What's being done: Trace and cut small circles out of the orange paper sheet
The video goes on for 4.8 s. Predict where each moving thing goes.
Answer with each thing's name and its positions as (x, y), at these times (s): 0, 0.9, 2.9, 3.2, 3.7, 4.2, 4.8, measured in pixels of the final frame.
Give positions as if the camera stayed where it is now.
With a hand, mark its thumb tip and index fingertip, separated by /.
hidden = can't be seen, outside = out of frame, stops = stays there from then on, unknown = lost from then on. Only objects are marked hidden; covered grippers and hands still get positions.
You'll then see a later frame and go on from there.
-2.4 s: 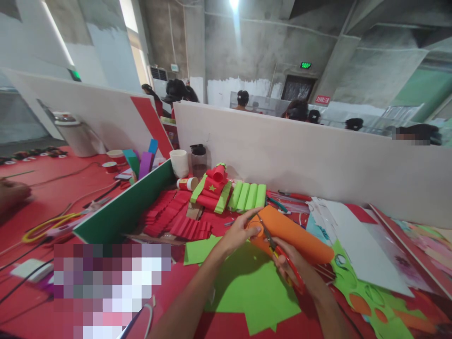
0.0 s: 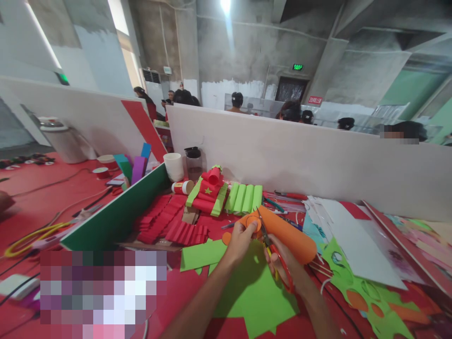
orange paper sheet: (284, 236) (276, 270) (278, 254) (278, 253) (277, 252) stops

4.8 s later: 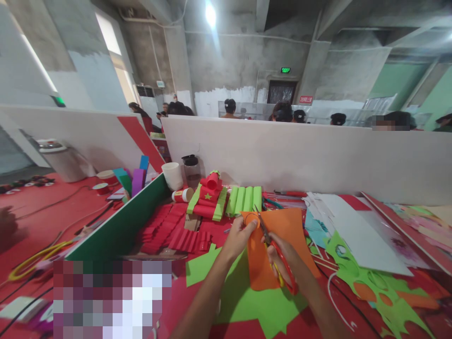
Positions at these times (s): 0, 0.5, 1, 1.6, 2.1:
orange paper sheet: (278, 246) (278, 248) (278, 254) (266, 261) (262, 260)
red and yellow scissors: (273, 249) (274, 251) (273, 257) (268, 263) (270, 254)
left hand: (258, 220)/(258, 224) (258, 219)/(259, 226) (262, 221)/(262, 229) (265, 222)/(266, 230) (260, 221)/(259, 229)
right hand: (265, 245)/(261, 243) (270, 242)/(262, 243) (262, 258)/(260, 247) (256, 258)/(257, 243) (265, 255)/(262, 237)

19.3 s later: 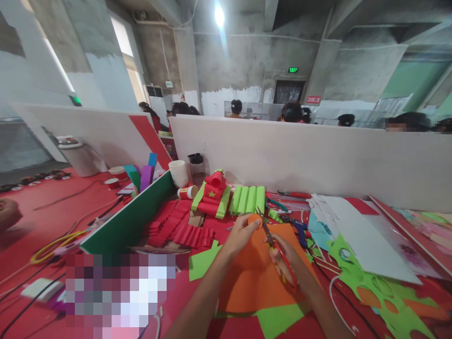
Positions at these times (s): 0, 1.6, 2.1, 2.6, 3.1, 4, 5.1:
red and yellow scissors: (275, 250) (275, 250) (274, 250) (275, 251) (276, 251) (289, 240) (297, 263)
left hand: (263, 221)/(261, 228) (261, 220)/(262, 227) (261, 221)/(261, 228) (260, 222)/(261, 228) (260, 224)/(261, 230) (251, 213)/(259, 222) (246, 240)/(248, 239)
right hand: (270, 248)/(264, 243) (269, 248)/(264, 243) (270, 249)/(265, 246) (270, 249)/(265, 245) (269, 249)/(265, 246) (281, 238)/(277, 233) (291, 260)/(289, 256)

